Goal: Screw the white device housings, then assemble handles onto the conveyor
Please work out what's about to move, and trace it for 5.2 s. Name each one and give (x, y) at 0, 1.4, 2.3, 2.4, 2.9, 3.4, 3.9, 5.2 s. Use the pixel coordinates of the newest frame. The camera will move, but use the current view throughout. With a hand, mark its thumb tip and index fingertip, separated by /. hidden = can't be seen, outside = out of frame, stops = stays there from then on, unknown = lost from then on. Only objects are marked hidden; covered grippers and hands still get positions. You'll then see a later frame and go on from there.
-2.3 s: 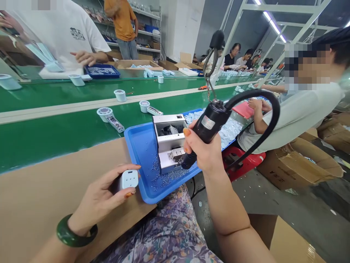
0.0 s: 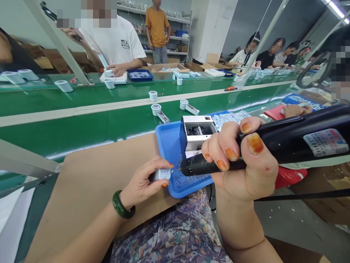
black electric screwdriver: (276, 144) (278, 152) (247, 139) (239, 131) (236, 122) (260, 132) (255, 143) (263, 137)
white handheld fan housing: (161, 175) (170, 176) (163, 174) (162, 175) (154, 168) (149, 169) stops
left hand: (167, 180)/(172, 167) (180, 183)/(182, 172) (177, 185)/(174, 166) (176, 184)/(174, 166) (165, 177)/(165, 160) (154, 170)/(155, 160) stops
right hand: (246, 133)/(250, 137) (261, 136)/(263, 141) (206, 137)/(220, 139) (187, 138)/(208, 139) (180, 127)/(195, 129) (237, 125)/(241, 126) (222, 136)/(228, 139) (234, 131)/(240, 133)

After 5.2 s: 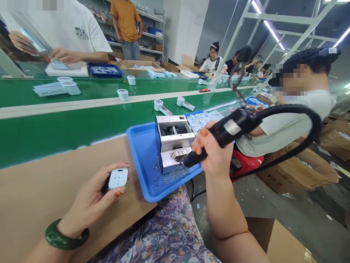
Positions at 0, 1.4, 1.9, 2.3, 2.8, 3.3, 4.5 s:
black electric screwdriver: (221, 134) (205, 146) (328, 189) (337, 183) (311, 179) (228, 150) hidden
white handheld fan housing: (116, 180) (106, 170) (96, 122) stops
white handheld fan housing: hidden hidden (254, 129) (251, 134) (248, 139) (83, 204) (37, 204)
left hand: (123, 182)/(126, 169) (119, 176)/(129, 156) (111, 113)/(115, 107) unknown
right hand: (199, 130)/(205, 131) (193, 145)/(193, 144) (335, 193)/(297, 182) (335, 183)/(314, 171) (306, 173)/(289, 164) (206, 147)/(203, 144) unknown

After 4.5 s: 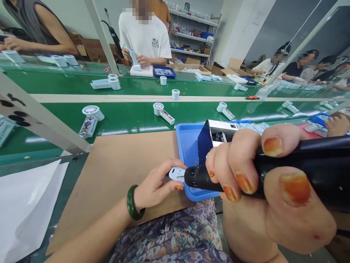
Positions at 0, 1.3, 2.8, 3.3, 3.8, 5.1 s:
black electric screwdriver: hidden hidden (257, 164) (264, 158) stops
white handheld fan housing: (176, 175) (159, 166) (181, 110) stops
white handheld fan housing: (90, 121) (90, 121) (129, 118) hidden hidden (178, 176)
small white end cap: hidden hidden hidden hidden (264, 154) (184, 162)
left hand: (182, 185)/(185, 170) (172, 174)/(175, 161) (134, 117)/(129, 119) unknown

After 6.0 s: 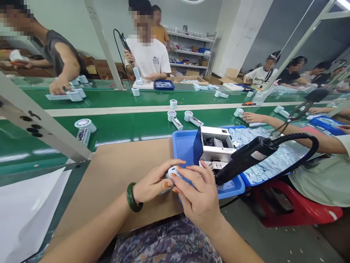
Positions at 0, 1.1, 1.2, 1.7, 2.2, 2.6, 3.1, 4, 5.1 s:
black electric screwdriver: (245, 159) (291, 161) (290, 156) (261, 150) (330, 173) (293, 166) (285, 159) (277, 153) (273, 158)
white handheld fan housing: (171, 178) (171, 178) (170, 178) (170, 177) (178, 183) (179, 184) (176, 182) (169, 176) (168, 178)
small white end cap: (173, 172) (171, 176) (170, 176) (169, 175) (181, 183) (181, 184) (178, 181) (170, 175) (168, 176)
left hand: (172, 184)/(183, 164) (173, 180)/(175, 169) (171, 181)/(175, 170) (170, 179)/(175, 168) (182, 191)/(188, 175) (182, 194)/(188, 176) (183, 195)/(188, 176) (171, 180)/(175, 168) (170, 180)/(174, 168)
right hand: (179, 184)/(171, 177) (271, 154)/(265, 149) (266, 146)/(261, 146) (233, 144)/(236, 148) (308, 158)/(287, 160) (256, 158)/(254, 157) unknown

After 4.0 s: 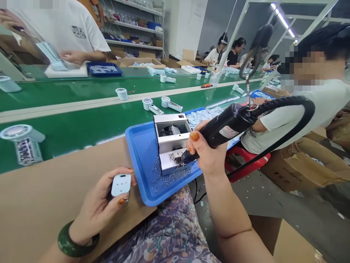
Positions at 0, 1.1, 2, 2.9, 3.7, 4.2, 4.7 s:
black electric screwdriver: (218, 131) (213, 138) hidden (186, 143) (215, 127) hidden hidden
white handheld fan housing: (121, 186) (120, 188) (133, 192) (124, 180) hidden hidden hidden
small white end cap: (121, 184) (120, 186) (136, 190) (127, 178) hidden hidden hidden
left hand: (124, 190)/(129, 174) (123, 190)/(127, 174) (140, 201)/(146, 177) (127, 181)/(133, 160) unknown

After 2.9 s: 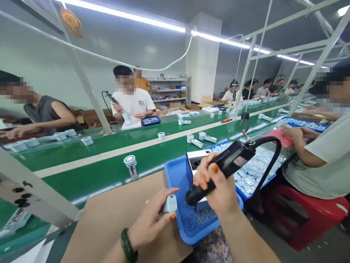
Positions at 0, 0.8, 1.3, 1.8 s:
black electric screwdriver: (220, 169) (242, 157) hidden hidden
right hand: (210, 165)/(209, 164) (226, 165)/(234, 165) unknown

